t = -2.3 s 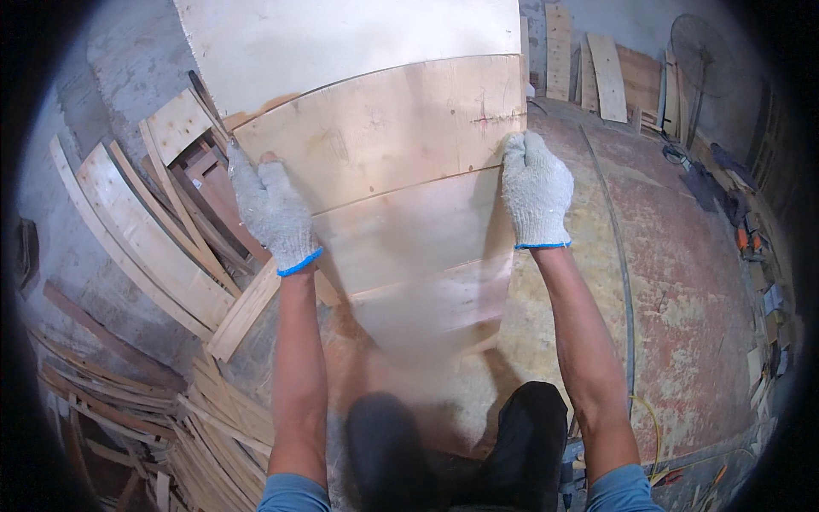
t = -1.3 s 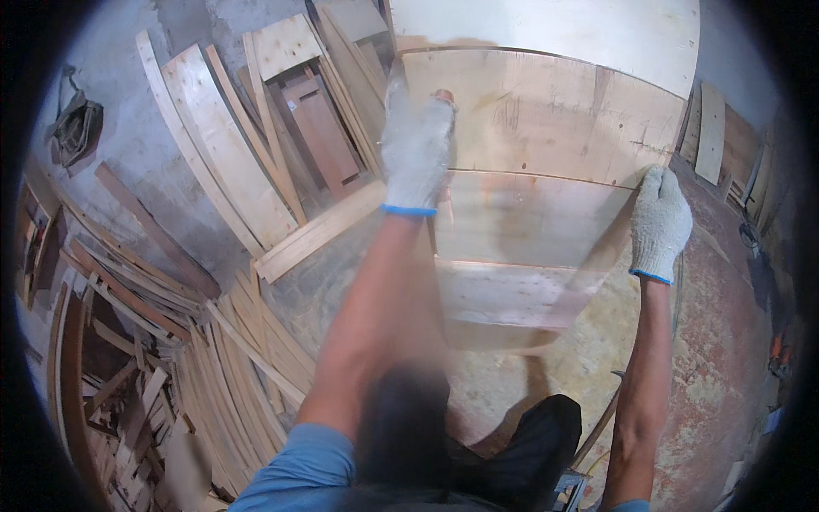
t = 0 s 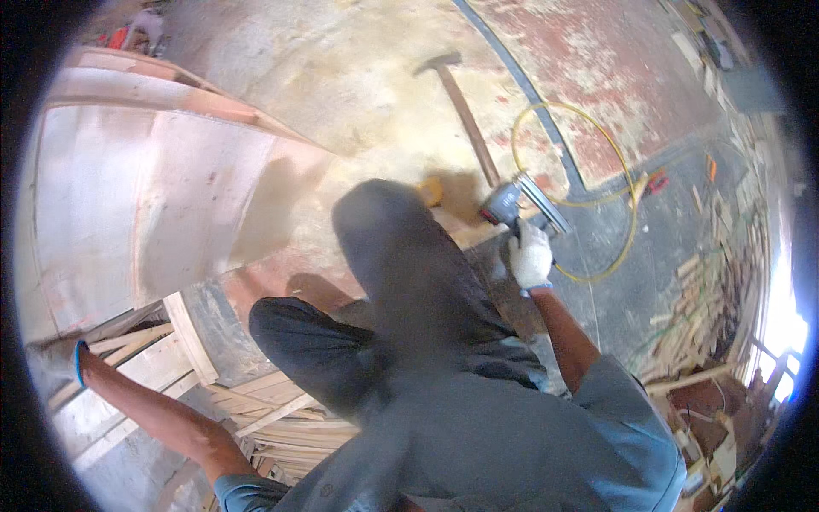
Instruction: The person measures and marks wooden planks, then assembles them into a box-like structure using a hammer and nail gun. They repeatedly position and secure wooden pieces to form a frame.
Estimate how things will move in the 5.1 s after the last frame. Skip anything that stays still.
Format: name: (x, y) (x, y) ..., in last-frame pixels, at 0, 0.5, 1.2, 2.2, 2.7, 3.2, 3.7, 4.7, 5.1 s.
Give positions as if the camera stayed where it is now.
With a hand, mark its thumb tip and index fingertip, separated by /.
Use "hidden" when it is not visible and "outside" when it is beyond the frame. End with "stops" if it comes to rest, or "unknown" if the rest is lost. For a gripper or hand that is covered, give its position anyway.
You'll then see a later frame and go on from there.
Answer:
yellow air hose: (614, 192) (602, 230) (332, 136) (465, 9) (486, 61) (486, 37) (405, 133) (243, 238) (262, 142)
right hand: (517, 239)/(521, 223) (507, 217)/(521, 203) (151, 56)/(149, 8) (90, 80)/(94, 47) (147, 90)/(144, 48) (129, 85)/(125, 63) unknown

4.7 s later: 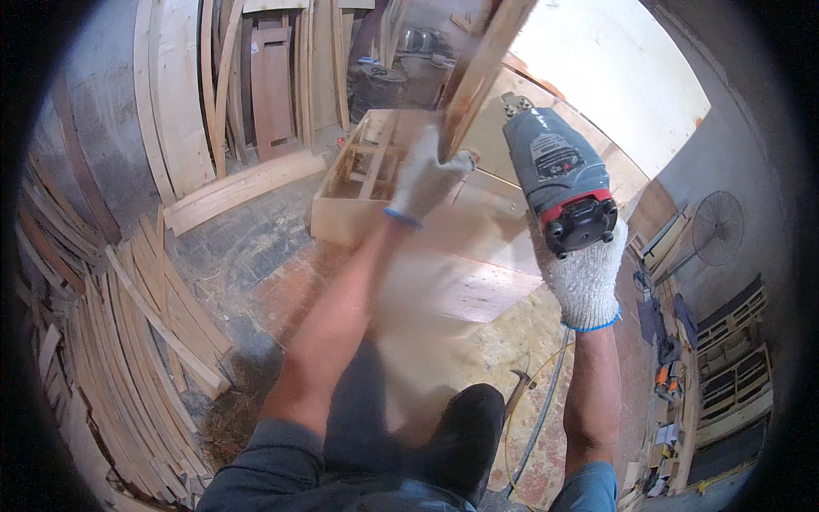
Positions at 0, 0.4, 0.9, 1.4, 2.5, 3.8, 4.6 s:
wide plywood plank: (563, 147) (508, 143) (511, 139) (548, 159) stops
gray pneumatic nail gun: (558, 173) (566, 140) (557, 168) (546, 200) (514, 249) outside outside
yellow air hose: (537, 371) (552, 358) (545, 356) (544, 374) (524, 376) (560, 498) outside
left hand: (468, 155)/(449, 137) (483, 170)/(465, 137) (481, 162)/(467, 131) (430, 189)/(437, 202) (412, 184)/(416, 195) (376, 165)/(379, 166) (337, 271)/(332, 262)
right hand: (531, 221)/(549, 190) (545, 186)/(555, 172) (538, 207)/(547, 191) (530, 236)/(545, 208) (501, 273)/(512, 261) outside outside

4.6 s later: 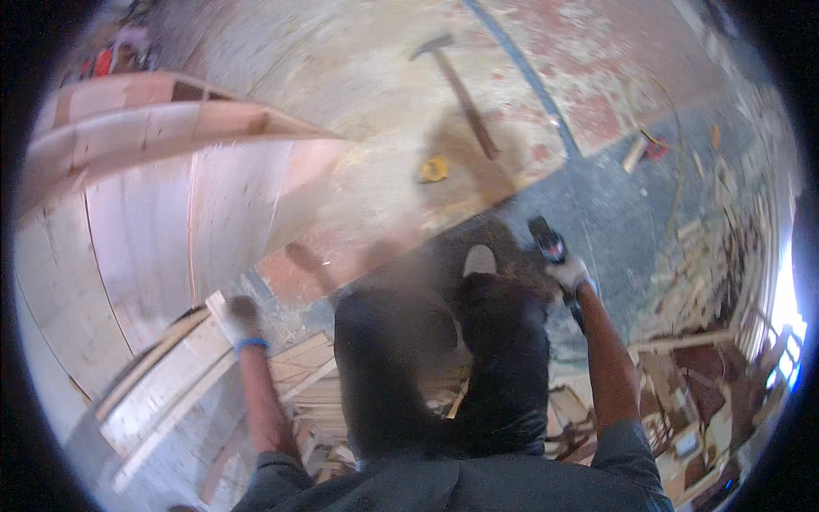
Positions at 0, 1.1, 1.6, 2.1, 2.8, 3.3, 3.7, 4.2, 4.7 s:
gray pneumatic nail gun: (550, 246) (620, 364) (759, 289) hidden hidden hidden hidden hidden hidden
yellow air hose: (676, 141) (663, 347) (748, 285) hidden hidden hidden hidden hidden hidden
left hand: (242, 304)/(238, 303) (604, 373)/(600, 387) (749, 322)/(746, 337) unknown
right hand: (549, 269)/(557, 262) (664, 432)/(663, 435) (683, 410)/(680, 410) unknown

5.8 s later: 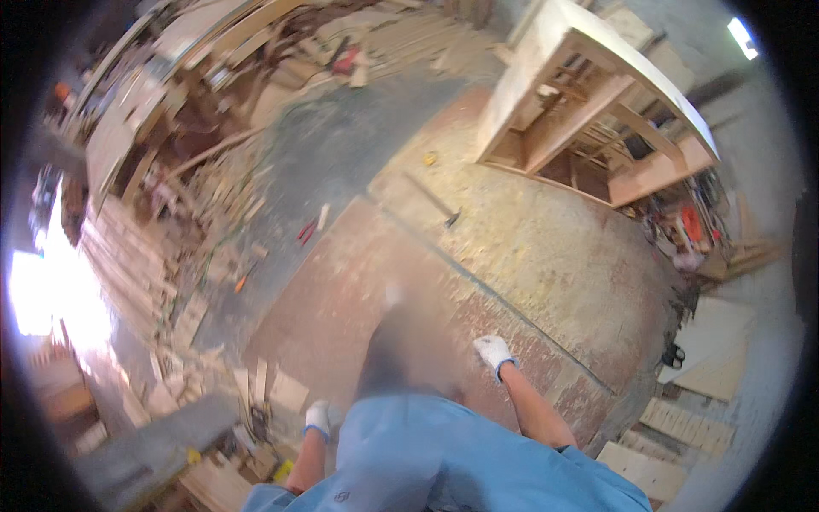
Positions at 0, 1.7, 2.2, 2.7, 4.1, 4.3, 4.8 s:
wooden sofa frame with plywood panels: (589, 115) (582, 113) (591, 124) (581, 124) (564, 236) (547, 257) (547, 257)
left hand: (323, 400)/(333, 404) (344, 171)/(347, 173) (352, 136)/(356, 139) (375, 139)/(379, 143) (392, 165)/(390, 171) (403, 157)/(403, 165) (373, 140)/(373, 146)
right hand: (474, 342)/(477, 343) (571, 36)/(581, 32) (576, 18)/(586, 24) (560, 5)/(567, 13) (582, 267)/(573, 264) (494, 292)/(484, 300) (474, 237)/(466, 253)

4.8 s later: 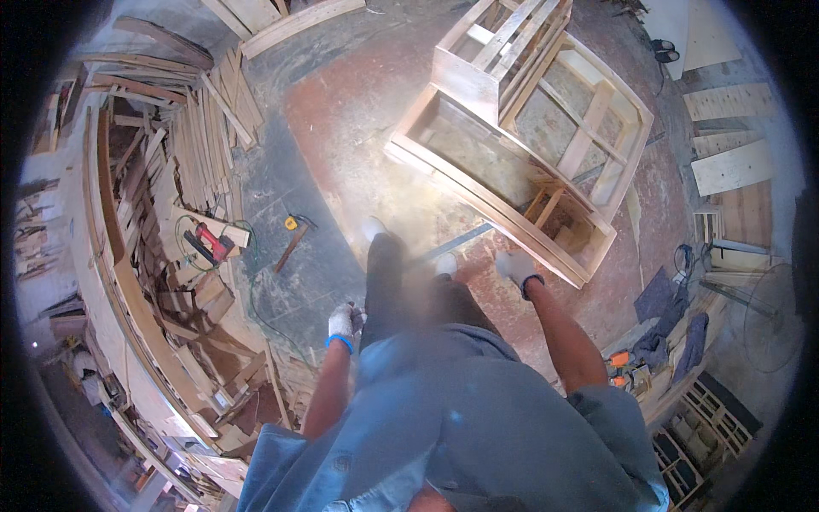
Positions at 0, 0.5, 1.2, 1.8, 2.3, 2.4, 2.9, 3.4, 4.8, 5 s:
wooden sofa frame with plywood panels: (525, 141) (525, 141) (525, 141) (491, 103) (480, 120) (481, 119) (493, 141) stops
left hand: (348, 305)/(352, 301) (307, 236)/(310, 240) (425, 42)/(423, 52) (456, 40)/(451, 50) (410, 76)/(414, 88) (404, 70)/(404, 81) (353, 103)/(347, 106) (343, 137)/(344, 139) (192, 231)/(196, 236) (192, 242)/(195, 250)
right hand: (496, 254)/(503, 265) (435, 239)/(435, 252) (434, 260)/(421, 260) (283, 248)/(276, 243) (276, 235)/(273, 228) (269, 224)/(266, 217) (242, 165)/(243, 158) (229, 164)/(233, 158) (244, 280)/(242, 279) (244, 291)/(239, 290)

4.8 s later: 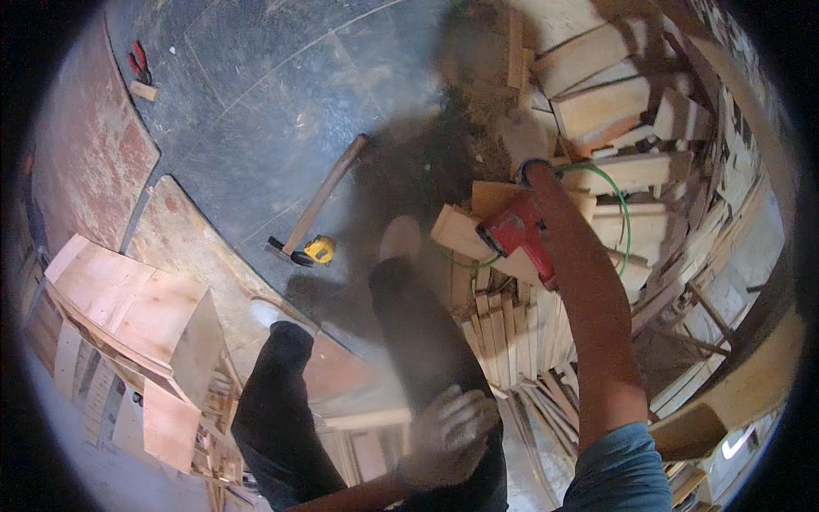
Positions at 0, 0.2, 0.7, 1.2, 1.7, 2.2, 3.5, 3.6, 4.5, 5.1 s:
narrow curved wooden strip: (526, 77) (529, 49) (516, 49) (453, 124) (238, 270) (160, 330) (175, 383) stops
left hand: (481, 437)/(489, 413) (501, 422)/(512, 401) (509, 408)/(521, 386) (485, 410)/(492, 385) (246, 258)/(272, 236) (173, 318)/(172, 295) (188, 374)/(174, 365) (189, 374)/(176, 364) (193, 377)/(178, 368) (194, 379)/(180, 370)
right hand: (492, 121)/(504, 118) (513, 84)/(531, 84) (493, 72)/(516, 75) (446, 184)/(447, 186) (320, 359)/(325, 338) (249, 347)/(262, 337) (221, 349)/(232, 347) (223, 349)/(233, 347) (236, 351)/(247, 350) (238, 348)/(248, 346)

